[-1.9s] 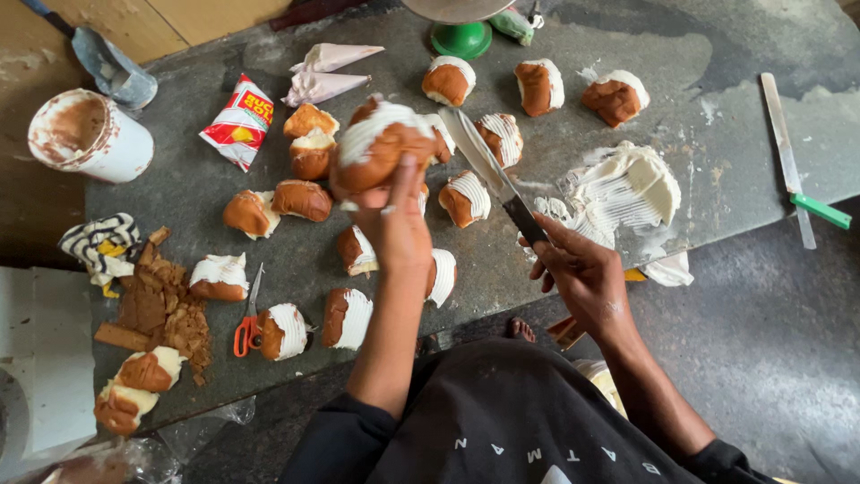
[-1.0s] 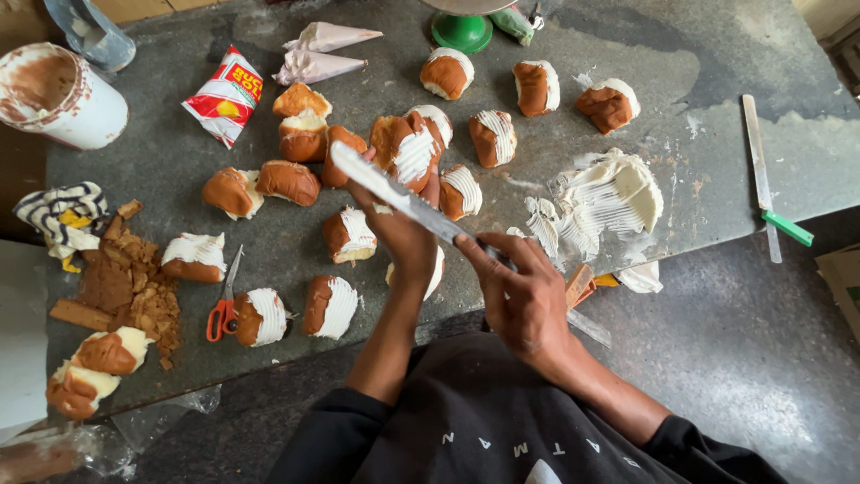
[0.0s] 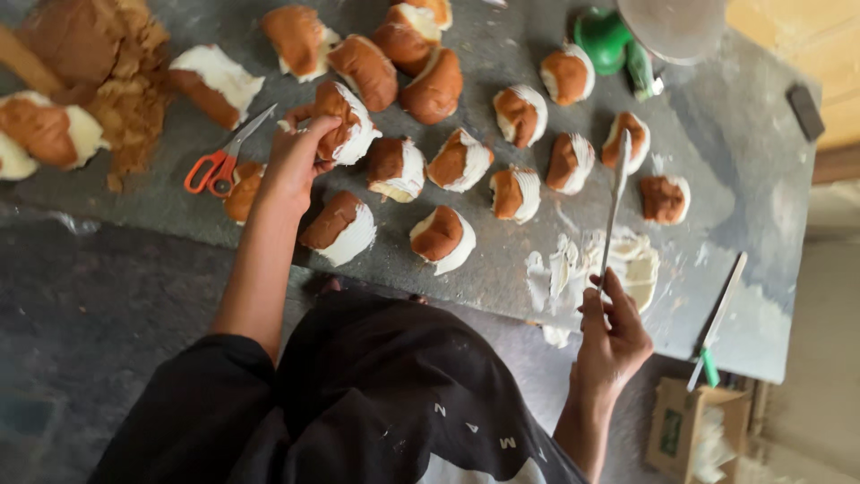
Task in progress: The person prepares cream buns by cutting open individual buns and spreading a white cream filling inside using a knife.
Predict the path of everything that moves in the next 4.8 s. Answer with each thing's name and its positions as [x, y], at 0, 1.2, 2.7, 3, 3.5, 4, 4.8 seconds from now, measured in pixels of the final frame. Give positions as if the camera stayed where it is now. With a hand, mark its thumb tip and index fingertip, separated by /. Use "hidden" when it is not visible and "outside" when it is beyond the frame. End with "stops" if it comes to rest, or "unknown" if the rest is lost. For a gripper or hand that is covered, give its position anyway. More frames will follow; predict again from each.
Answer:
long serrated knife with black handle: [611, 222] [577, 235] [617, 285] [595, 265] [607, 241] [597, 235] [583, 208]
brown bun with cream: [363, 71] [353, 75] [537, 234] [547, 195] [550, 147] [571, 184] [526, 181]
left hand: [333, 119]/[322, 111] [373, 71]/[355, 61] [529, 217]/[535, 210] [532, 169]/[547, 169] [566, 186]/[514, 125] [582, 223]/[545, 168] [553, 210]/[508, 162]
right hand: [590, 293]/[612, 270] [560, 297]/[577, 280] [593, 352]/[604, 325] [578, 335]/[600, 308] [590, 318]/[604, 281] [593, 324]/[619, 290] [571, 295]/[587, 260]

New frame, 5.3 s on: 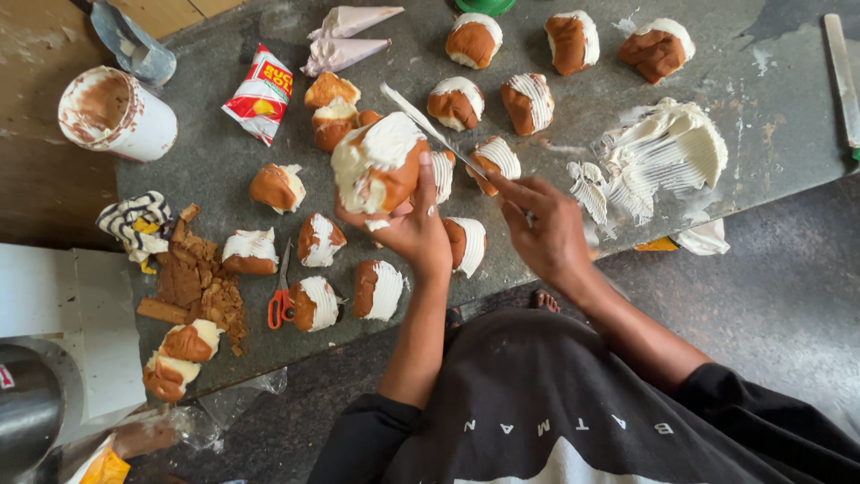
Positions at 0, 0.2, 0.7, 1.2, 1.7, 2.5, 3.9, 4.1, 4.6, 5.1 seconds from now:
long serrated knife with black handle: [446, 142] [456, 148] [417, 193] [435, 161] [463, 137] [438, 150] [479, 205] [473, 213] [474, 202] [543, 165]
brown bun with cream: [379, 164] [371, 159] [389, 160] [380, 158] [371, 156] [372, 168] [440, 256] [430, 249] [427, 225] [425, 186]
left hand: [427, 165]/[353, 166] [421, 158]/[343, 165] [430, 164]/[365, 163] [425, 171]/[359, 161] [422, 165]/[357, 158] [421, 163]/[354, 160] [415, 267]/[442, 215] [409, 259]/[436, 213] [404, 217]/[430, 188] [403, 185]/[422, 172]
right hand: [504, 196]/[493, 165] [502, 204]/[493, 175] [487, 233]/[459, 206] [500, 215]/[482, 192] [521, 217]/[512, 188] [496, 220]/[490, 190] [568, 227]/[540, 206] [565, 234]/[538, 213] [557, 229]/[534, 208] [603, 217]/[590, 199]

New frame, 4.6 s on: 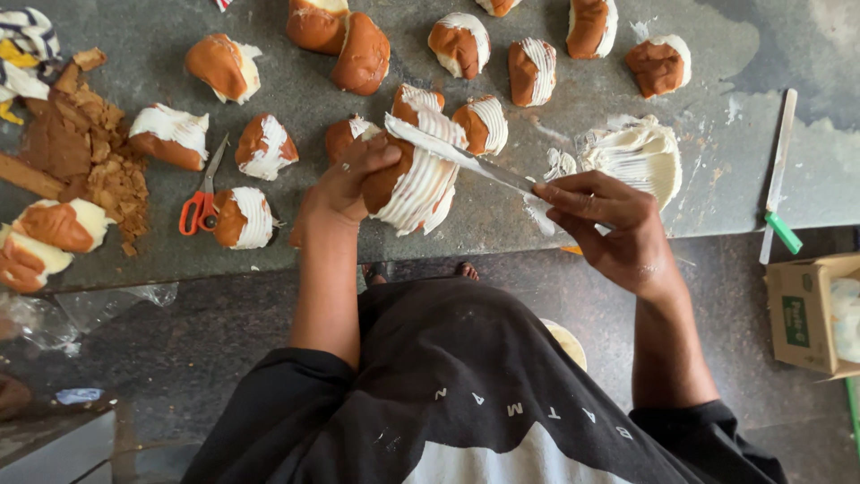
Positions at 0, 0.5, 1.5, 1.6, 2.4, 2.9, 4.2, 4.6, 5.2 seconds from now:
long serrated knife with black handle: [477, 164] [547, 147] [552, 142] [529, 157] [595, 130] [555, 94] [647, 151] [665, 180] [576, 177]
brown bun with cream: [414, 172] [413, 128] [558, 155] [539, 141] [289, 92] [270, 52] [278, 61] stops
brown bun with cream: [223, 67] [223, 67] [223, 67] [223, 67] [223, 67] [223, 67] [177, 9] [409, 77] [471, 114]
left hand: [387, 155]/[418, 132] [390, 117]/[413, 110] [442, 109]/[486, 134] [431, 102]/[478, 107] [306, 95]/[309, 88] [305, 42]/[292, 53] [187, 7]/outside [404, 82]/[397, 58] [452, 114]/[460, 103]
right hand: [550, 217]/[541, 190] [586, 217]/[583, 196] [593, 220]/[600, 185] [580, 232]/[582, 200] [586, 217]/[599, 187] [549, 179]/[561, 148] [641, 201]/[658, 181] [663, 211]/[670, 192] [597, 237]/[592, 213]

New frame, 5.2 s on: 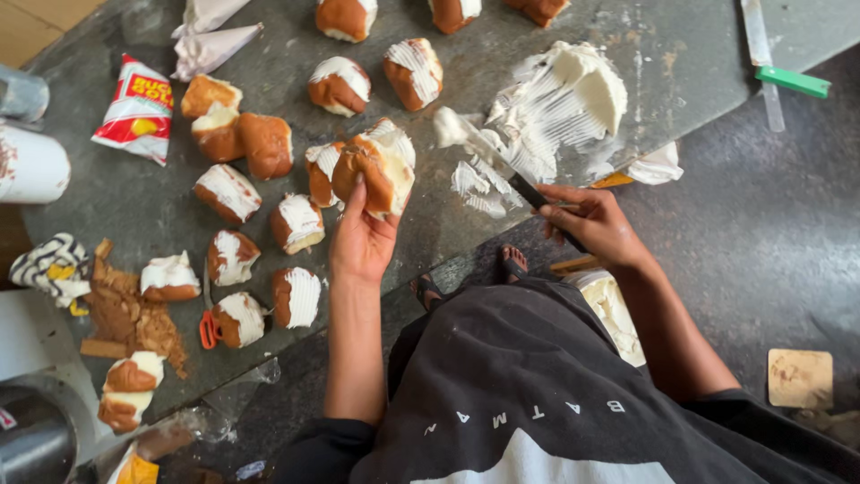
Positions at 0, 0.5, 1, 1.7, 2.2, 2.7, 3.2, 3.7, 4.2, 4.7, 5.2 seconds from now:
long serrated knife with black handle: [503, 167] [423, 188] [424, 138] [321, 177] [365, 110] [375, 134] [385, 156] [302, 221] [387, 130] [387, 132] [397, 137]
brown bun with cream: [375, 171] [311, 155] [311, 128] [316, 157] [319, 159] [302, 150] [294, 170] [304, 184] [254, 203] [175, 209] [158, 201]
left hand: [356, 183]/[366, 164] [284, 171]/[307, 129] [356, 149]/[314, 119] [356, 165]/[287, 152] [335, 176]/[320, 150] [322, 180]/[314, 148] [331, 183]/[284, 163] [337, 188]/[297, 182] [279, 208]/[261, 190] [173, 206]/[157, 214] [211, 147]/[171, 141]
right hand: [548, 213]/[537, 190] [488, 235]/[469, 213] [468, 192]/[464, 152] [400, 227]/[368, 202] [442, 200]/[429, 167] [432, 210]/[424, 171] [442, 213]/[435, 176] [383, 258]/[347, 240] [439, 198]/[432, 166] [433, 197]/[431, 162] [426, 199]/[427, 171]

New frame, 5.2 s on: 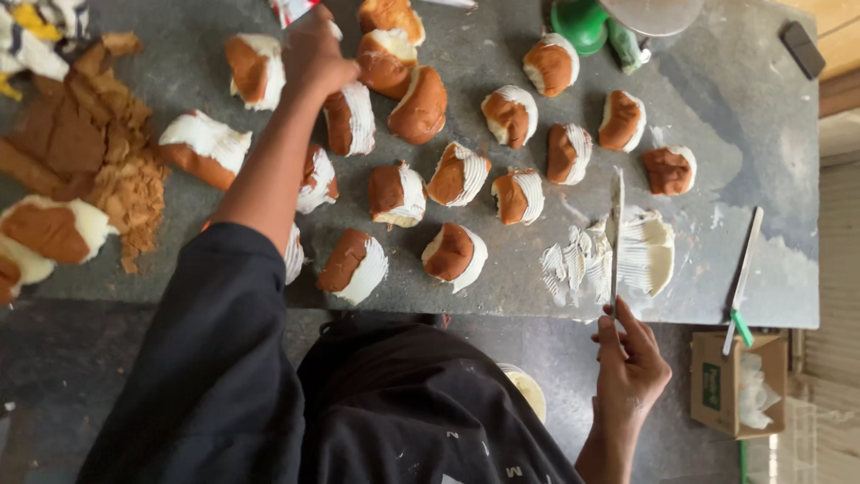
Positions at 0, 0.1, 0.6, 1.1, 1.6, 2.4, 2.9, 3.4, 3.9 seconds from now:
long serrated knife with black handle: [615, 255] [608, 248] [679, 375] [656, 310] [671, 323] [684, 271] [670, 283] [689, 256] [699, 299]
brown bun with pale torn side: [387, 62] [387, 62] outside [528, 176] [568, 234] [655, 234] [652, 189] [674, 243] [647, 246]
left hand: [339, 49]/[303, 3] [371, 91]/[346, 46] [417, 30]/outside [497, 162]/[512, 150] [544, 229]/[550, 209] [634, 225]/[657, 202] [644, 231]/[611, 155] [676, 273]/[640, 203] [649, 277]/[616, 203]
right hand: [605, 322]/[622, 302] [601, 317]/[618, 299] [672, 377]/[693, 363] [649, 346]/[657, 326] [664, 354]/[669, 340] [650, 340]/[685, 322] [657, 353]/[662, 317] [663, 348]/[680, 311] [674, 363]/[705, 342]

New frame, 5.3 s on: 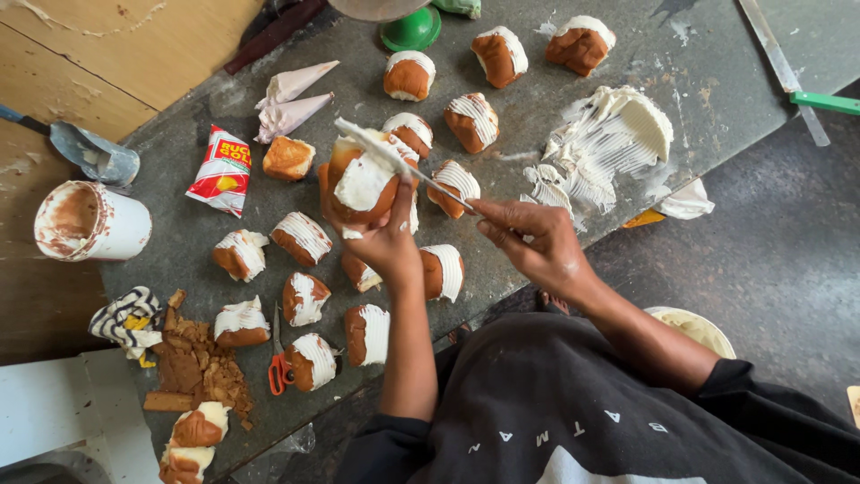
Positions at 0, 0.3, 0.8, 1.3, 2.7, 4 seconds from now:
long serrated knife with black handle: [423, 177] [408, 199] [505, 139] [492, 177] [474, 162] [560, 122]
brown bun with pale torn side: [365, 179] [377, 175] [419, 168] [428, 192] [412, 176] [425, 191]
left hand: [409, 180]/[331, 168] [412, 181]/[355, 173] [417, 193]/[406, 167] [393, 200]/[413, 174] [445, 198]/[388, 182] [439, 207]/[406, 195]
right hand: [483, 229]/[472, 203] [478, 240]/[458, 215] [557, 211]/[553, 179] [555, 232]/[546, 203] [531, 217]/[520, 191] [606, 209]/[604, 179]

